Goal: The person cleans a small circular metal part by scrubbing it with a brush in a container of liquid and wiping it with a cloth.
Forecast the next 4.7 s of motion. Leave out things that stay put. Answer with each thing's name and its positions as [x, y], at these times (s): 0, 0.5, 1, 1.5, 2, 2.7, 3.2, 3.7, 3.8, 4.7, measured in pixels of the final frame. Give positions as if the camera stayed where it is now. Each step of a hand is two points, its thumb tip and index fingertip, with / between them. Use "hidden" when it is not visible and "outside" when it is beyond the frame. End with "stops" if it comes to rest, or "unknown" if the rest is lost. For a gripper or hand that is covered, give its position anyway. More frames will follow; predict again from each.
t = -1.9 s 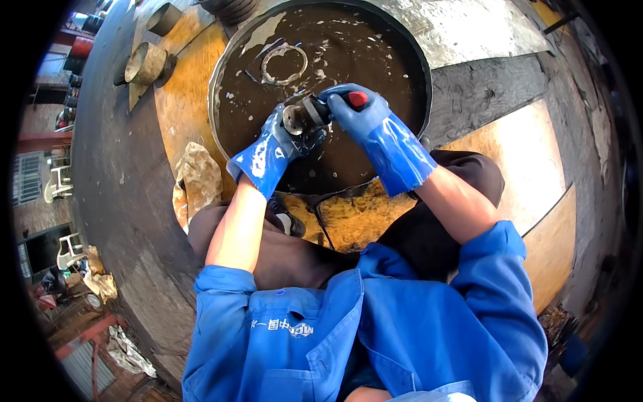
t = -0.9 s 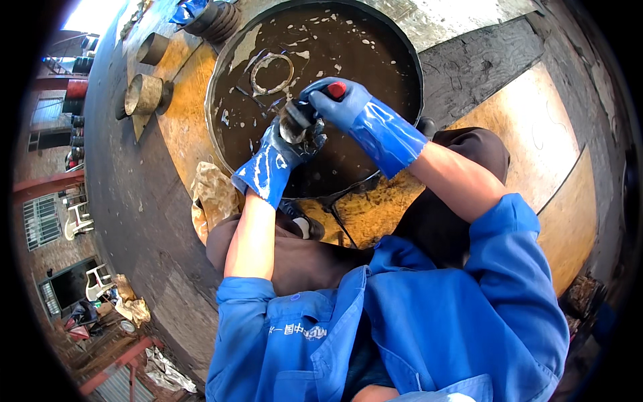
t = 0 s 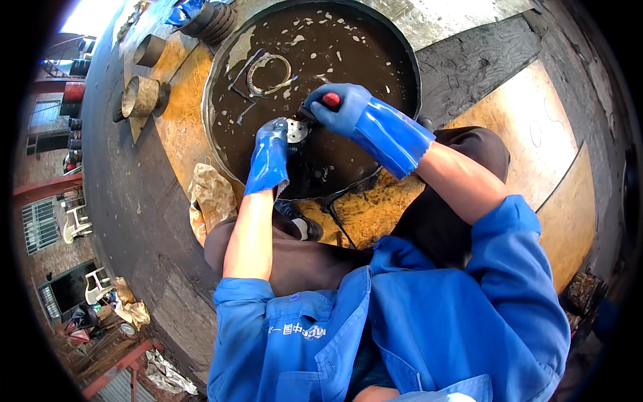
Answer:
red-handled brush: [318, 107] [308, 121] [315, 111] [323, 105] [321, 100] [327, 87] [337, 89] [334, 92] [326, 96] [314, 118]
perforated metal disc: [294, 131] [291, 131] [298, 125] [306, 120] [298, 117] [288, 92] [312, 99] [302, 112] [296, 113] [292, 110]
left hand: [291, 124]/[299, 125] [296, 134]/[304, 125] [302, 137]/[306, 121] [302, 125]/[312, 111] [298, 116]/[302, 107] [279, 102]/[275, 88] [298, 99]/[299, 88] [295, 111]/[295, 111] [292, 113]/[294, 114] [287, 112]/[291, 114]
right hand: [315, 110]/[311, 106] [310, 120]/[305, 114] [311, 114]/[306, 108] [317, 109]/[312, 102] [320, 102]/[315, 97] [323, 86]/[321, 82] [324, 94]/[323, 93] [328, 83]/[327, 84] [323, 90]/[319, 90] [318, 132]/[309, 124]

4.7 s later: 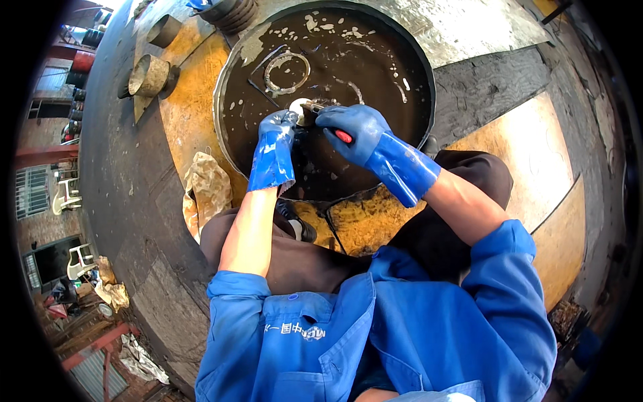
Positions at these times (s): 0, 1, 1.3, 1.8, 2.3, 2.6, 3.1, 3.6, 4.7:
red-handled brush: [327, 123] [323, 137] [344, 95] [351, 96] [333, 108] [336, 105] [334, 105] [326, 109] [337, 116]
perforated metal disc: [301, 112] [302, 113] [304, 104] [322, 97] [313, 118] [312, 116] [301, 116] [301, 115] [296, 111]
left hand: [297, 113]/[300, 115] [300, 113]/[304, 119] [292, 107]/[292, 103] [303, 105]/[305, 96] [304, 106]/[319, 117] [304, 116]/[310, 106] [300, 114]/[303, 104] [302, 118]/[307, 107] [289, 115]/[291, 104]
right hand: [329, 136]/[321, 128] [325, 142]/[316, 134] [340, 99]/[334, 90] [336, 95]/[334, 92] [335, 122]/[325, 112] [338, 117]/[327, 107] [334, 111]/[327, 103] [327, 111]/[320, 103] [336, 109]/[330, 109]

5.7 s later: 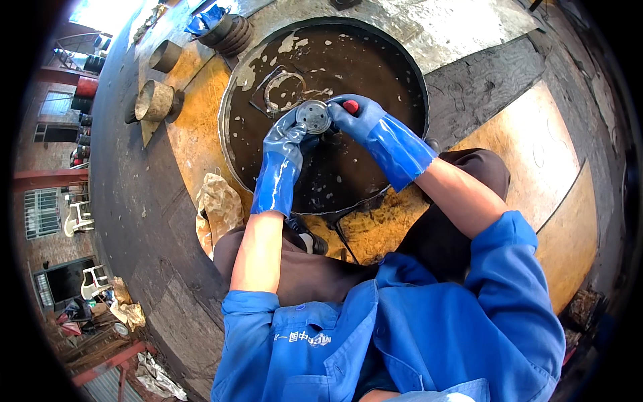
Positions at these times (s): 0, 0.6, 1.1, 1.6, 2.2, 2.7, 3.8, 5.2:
red-handled brush: [344, 109] [348, 108] [344, 116] [347, 116] [350, 117] [350, 118] [350, 115] [332, 120]
perforated metal disc: [313, 117] [323, 119] [238, 137] [217, 149] [205, 144] [206, 144] [245, 117] [303, 136]
left hand: [305, 123]/[305, 107] [322, 127]/[321, 117] [232, 139]/[233, 137] [214, 148]/[217, 152] [209, 142]/[216, 139] [210, 140]/[216, 139] [231, 132]/[237, 131] [287, 140]/[287, 140]
right hand: [330, 110]/[330, 107] [333, 110]/[333, 109] [340, 107]/[336, 107] [347, 107]/[341, 108] [351, 107]/[346, 107] [353, 109]/[347, 109] [349, 105]/[345, 107] [328, 121]/[322, 119]

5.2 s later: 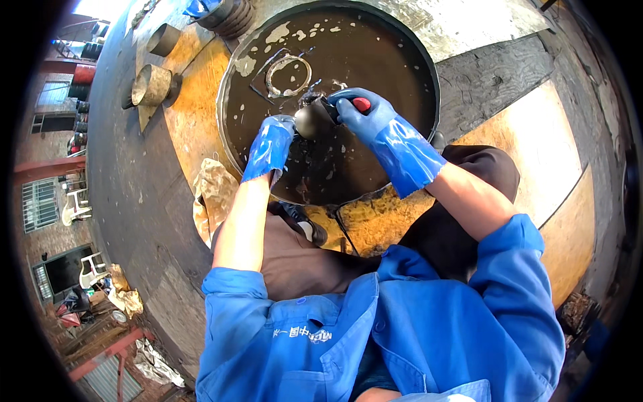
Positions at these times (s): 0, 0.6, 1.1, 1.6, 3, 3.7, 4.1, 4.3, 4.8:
red-handled brush: [340, 108] [336, 113] [347, 92] [354, 98] [333, 135] [337, 128] [334, 129] [330, 126] [329, 122]
perforated metal disc: [307, 122] [306, 115] [305, 98] [327, 98] [305, 116] [305, 113] [308, 113] [306, 112] [312, 111]
left hand: [290, 125]/[290, 125] [293, 116]/[295, 123] [287, 101]/[291, 95] [303, 102]/[309, 97] [300, 115]/[306, 109] [300, 110]/[305, 105] [305, 109]/[309, 105] stops
right hand: [336, 108]/[329, 106] [336, 112]/[328, 105] [349, 88]/[343, 84] [343, 98]/[340, 94] [345, 155]/[327, 142] [347, 154]/[331, 140] [343, 156]/[325, 142] [339, 149]/[323, 138] [333, 126]/[325, 117]

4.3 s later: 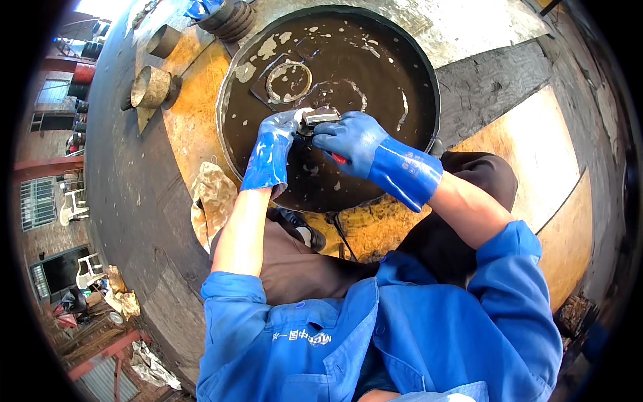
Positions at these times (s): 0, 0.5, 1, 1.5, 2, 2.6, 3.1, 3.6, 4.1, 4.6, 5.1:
red-handled brush: [328, 134] [326, 130] [330, 124] [350, 91] [353, 99] [363, 108] [361, 90] [366, 93] [357, 99] [357, 101] [364, 103]
perforated metal disc: [303, 120] [309, 118] [310, 115] [307, 103] [320, 102] [336, 114] [323, 103] [195, 115] [206, 136] [190, 157] [159, 209]
left hand: [302, 116]/[308, 112] [306, 119]/[310, 113] [308, 113]/[316, 108] [296, 105]/[295, 95] [309, 107]/[312, 94] [335, 120]/[341, 111] [312, 105]/[315, 97] [193, 119]/[196, 109] [214, 149]/[215, 139] [188, 168]/[188, 163] [162, 203]/[159, 198]
right hand: [337, 157]/[321, 146] [331, 135]/[322, 126] [332, 125]/[323, 116] [348, 92]/[344, 85] [339, 102]/[336, 94] [347, 109]/[342, 102] [361, 88]/[355, 82] [366, 90]/[362, 82] [360, 96]/[354, 88] [359, 98]/[353, 92] [365, 99]/[359, 92]

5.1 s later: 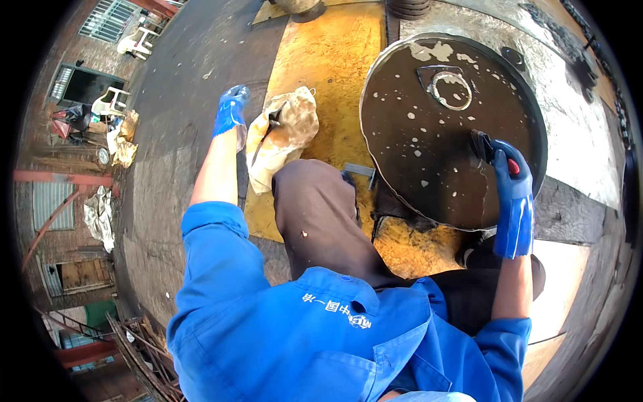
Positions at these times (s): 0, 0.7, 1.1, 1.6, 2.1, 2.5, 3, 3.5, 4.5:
red-handled brush: [495, 155] [494, 150] [492, 148] [500, 144] [519, 144] [530, 144] [529, 144] [522, 142] [491, 145]
large metal ring: [452, 90] [452, 90] [455, 91] [451, 90] [472, 102] [472, 102] [472, 102] [472, 102] hidden
left hand: [249, 90]/[248, 85] [439, 101]/[417, 101] [440, 94]/[423, 106] [430, 100]/[409, 104] [464, 179]/[470, 143] [459, 177]/[469, 151] [428, 190]/[431, 159] [427, 194]/[420, 177] [419, 139]/[421, 133]
right hand: [498, 153]/[497, 145] [494, 143]/[490, 138] [488, 143]/[484, 137] [494, 139]/[491, 135] [523, 134]/[518, 132] [527, 136]/[523, 132] [526, 138]/[522, 133] [518, 136]/[515, 132] [495, 133]/[489, 131]

